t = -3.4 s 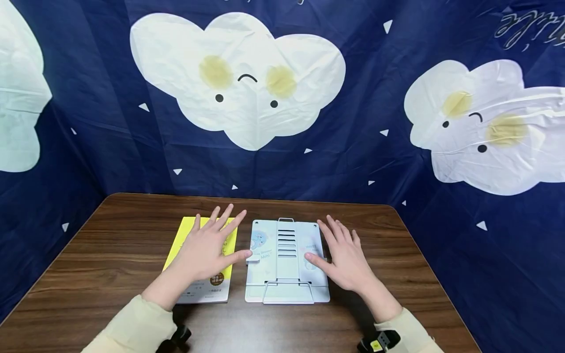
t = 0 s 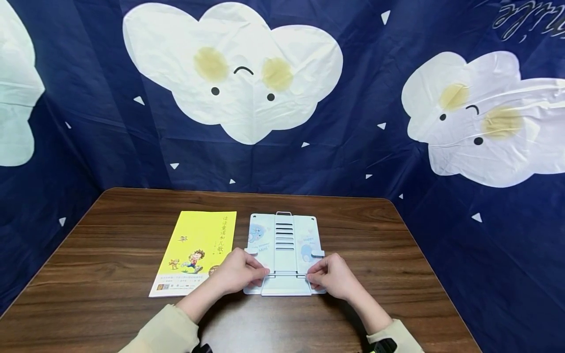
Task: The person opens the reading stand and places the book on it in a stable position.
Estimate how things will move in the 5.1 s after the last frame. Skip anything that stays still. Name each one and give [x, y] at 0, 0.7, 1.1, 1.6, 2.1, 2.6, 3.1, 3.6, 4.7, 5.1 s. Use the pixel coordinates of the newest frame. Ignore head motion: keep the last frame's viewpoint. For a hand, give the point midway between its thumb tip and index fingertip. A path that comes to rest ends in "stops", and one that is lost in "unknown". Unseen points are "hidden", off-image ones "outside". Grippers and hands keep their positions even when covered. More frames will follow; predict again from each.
left hand: [260, 276] [257, 282] [258, 281] [258, 282] [258, 281] [258, 281] [257, 285] [253, 286] [258, 288] [259, 282]

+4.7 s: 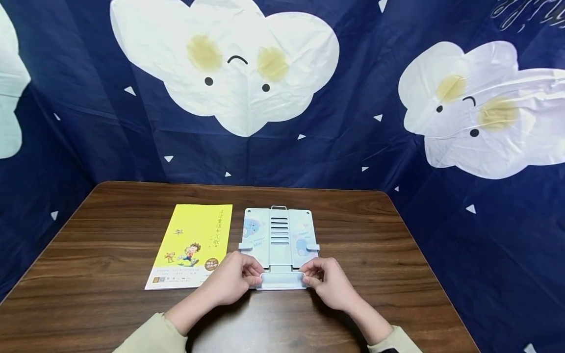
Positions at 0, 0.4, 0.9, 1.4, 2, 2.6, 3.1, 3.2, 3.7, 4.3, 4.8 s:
left hand: [254, 281] [255, 275] [247, 245] [235, 224] [236, 224] [237, 223] [236, 219] [235, 218] [235, 215] [235, 213] [237, 209]
right hand: [296, 279] [296, 275] [303, 250] [308, 233] [309, 229] [307, 231] [308, 227] [308, 226] [310, 224] [312, 223] [315, 224]

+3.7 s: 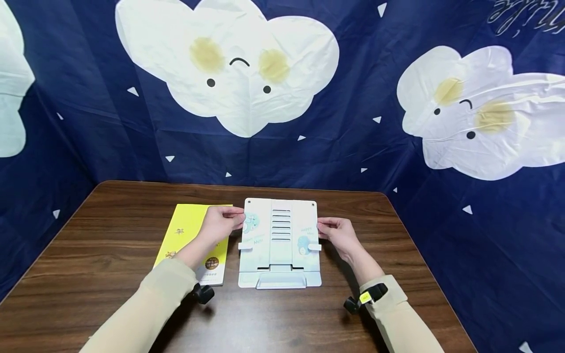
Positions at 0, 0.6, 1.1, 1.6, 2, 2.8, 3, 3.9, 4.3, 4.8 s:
left hand: [236, 215] [236, 213] [238, 209] [240, 206] [240, 204] [241, 202] [241, 202] [259, 187] [281, 196] [289, 202]
right hand: [309, 224] [312, 223] [314, 224] [318, 223] [319, 224] stops

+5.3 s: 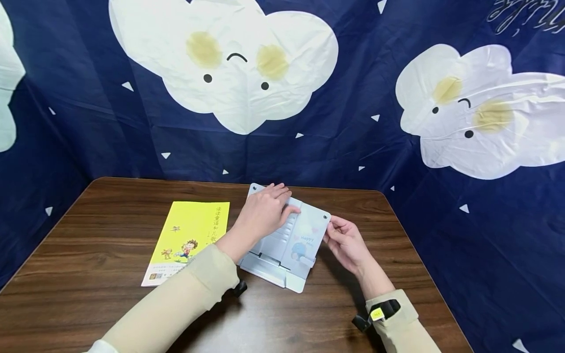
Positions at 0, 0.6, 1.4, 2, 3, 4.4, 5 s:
left hand: [288, 201] [289, 203] [291, 206] [292, 208] [292, 213] [292, 235] [284, 234]
right hand: [316, 221] [314, 226] [308, 230] [306, 234] [295, 241] stops

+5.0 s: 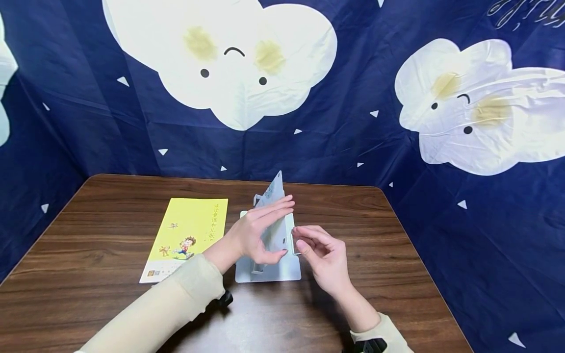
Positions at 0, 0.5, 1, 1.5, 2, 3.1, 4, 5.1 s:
light blue folding reading stand: [271, 238] [262, 238] [255, 236] [252, 236] stops
left hand: [283, 231] [272, 227] [263, 222] [257, 225] [251, 224] [246, 225] [244, 221] [241, 219]
right hand: [290, 238] [290, 238] [291, 237] [289, 236] [290, 236] [291, 235] [300, 250] [301, 264]

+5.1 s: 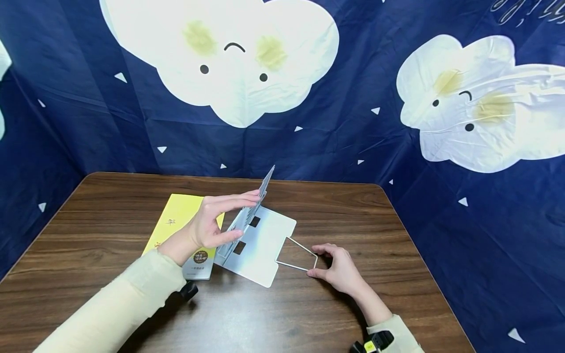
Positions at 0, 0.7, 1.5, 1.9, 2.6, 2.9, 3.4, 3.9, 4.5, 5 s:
right hand: [302, 262] [302, 259] [302, 249] [299, 248] [290, 248] [286, 250] [279, 246] [273, 246] [266, 244] [260, 243]

